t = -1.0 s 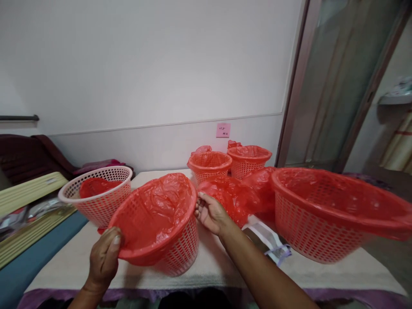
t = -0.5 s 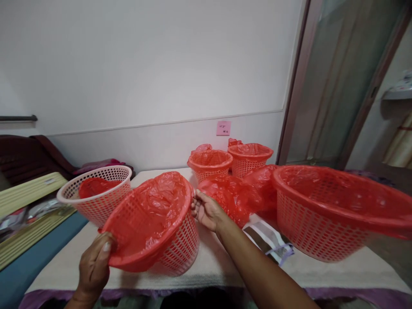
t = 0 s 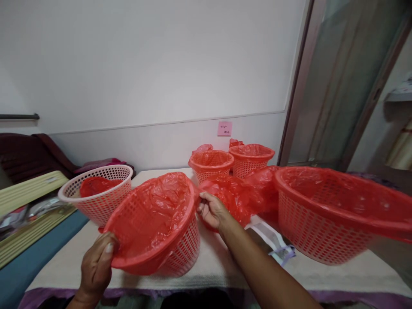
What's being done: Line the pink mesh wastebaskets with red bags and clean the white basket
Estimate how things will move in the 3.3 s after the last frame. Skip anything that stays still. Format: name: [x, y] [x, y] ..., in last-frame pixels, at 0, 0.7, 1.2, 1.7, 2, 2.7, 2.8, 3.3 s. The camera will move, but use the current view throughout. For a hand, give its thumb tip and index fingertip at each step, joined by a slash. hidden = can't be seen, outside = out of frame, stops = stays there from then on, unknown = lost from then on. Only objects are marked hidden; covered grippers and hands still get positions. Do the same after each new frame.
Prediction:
pink mesh wastebasket lined with a red bag: [156, 223] [167, 223] [172, 223] [171, 222] [171, 223] [180, 222] [180, 220] [170, 223]
left hand: [112, 244]/[117, 252] [136, 232]/[135, 247] [153, 222]/[146, 234] [165, 256]/[161, 252] [168, 264]/[156, 260] [130, 275]/[135, 261] [115, 262]/[121, 259] [130, 234]/[138, 241]
right hand: [199, 195]/[201, 196] [193, 223]/[190, 224] [185, 246]/[196, 245] [181, 255]/[195, 246] [187, 251]/[196, 249] [195, 255]/[207, 259] [196, 250]/[209, 254] [191, 257]/[205, 255]

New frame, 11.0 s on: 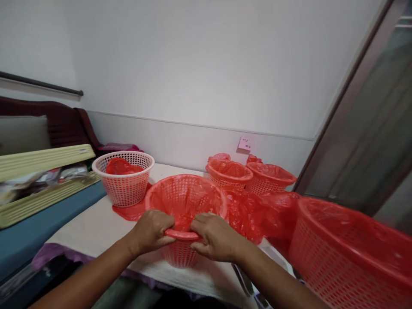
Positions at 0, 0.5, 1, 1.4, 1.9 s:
pink mesh wastebasket lined with a red bag: [185, 213] [173, 217] [170, 219] [176, 218] [180, 219]
left hand: [177, 236]/[168, 232] [152, 247]/[141, 250] [144, 247]/[136, 251] [145, 250]/[139, 253] [153, 251]/[146, 255]
right hand: [195, 245]/[196, 238] [193, 267]/[183, 251] [224, 226]/[222, 224] [219, 214]/[217, 220] [228, 209]/[223, 215]

